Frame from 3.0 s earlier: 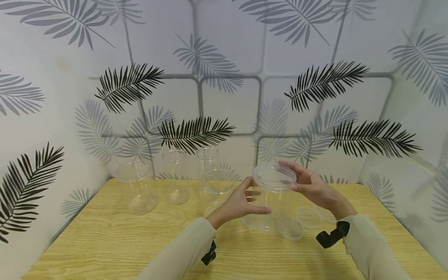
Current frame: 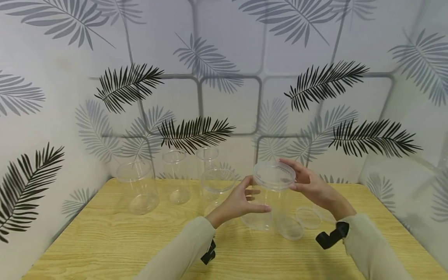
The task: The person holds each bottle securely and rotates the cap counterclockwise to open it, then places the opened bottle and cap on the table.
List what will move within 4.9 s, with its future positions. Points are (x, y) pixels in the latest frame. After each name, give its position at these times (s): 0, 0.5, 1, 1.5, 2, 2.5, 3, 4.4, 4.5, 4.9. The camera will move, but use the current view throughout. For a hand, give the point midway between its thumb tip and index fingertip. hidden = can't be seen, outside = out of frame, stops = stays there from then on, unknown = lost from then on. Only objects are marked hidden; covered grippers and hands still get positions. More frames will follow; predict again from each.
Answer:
large clear plastic jar: (267, 201) (266, 200) (267, 202) (269, 205) (269, 214) (268, 223) (267, 227) stops
large clear screw lid: (274, 174) (273, 172) (274, 175) (279, 167) (294, 159) (296, 168) (295, 176) (279, 193) (278, 194) (277, 197)
left hand: (263, 187) (262, 186) (263, 189) (264, 193) (262, 196) (260, 206) (259, 212) stops
right hand: (280, 169) (276, 170) (277, 170) (282, 163) (294, 158) (294, 165) (293, 173) (274, 186) (272, 187) (272, 190)

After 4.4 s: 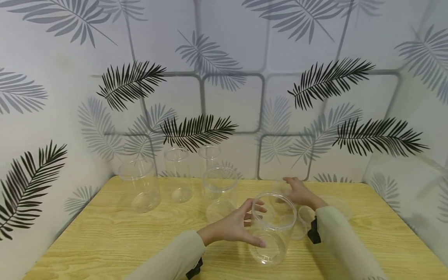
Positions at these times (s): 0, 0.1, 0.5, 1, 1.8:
left hand: (263, 214) (263, 214) (263, 214) (263, 214) (257, 199)
right hand: (276, 185) (275, 186) (274, 189) (274, 189) (281, 176)

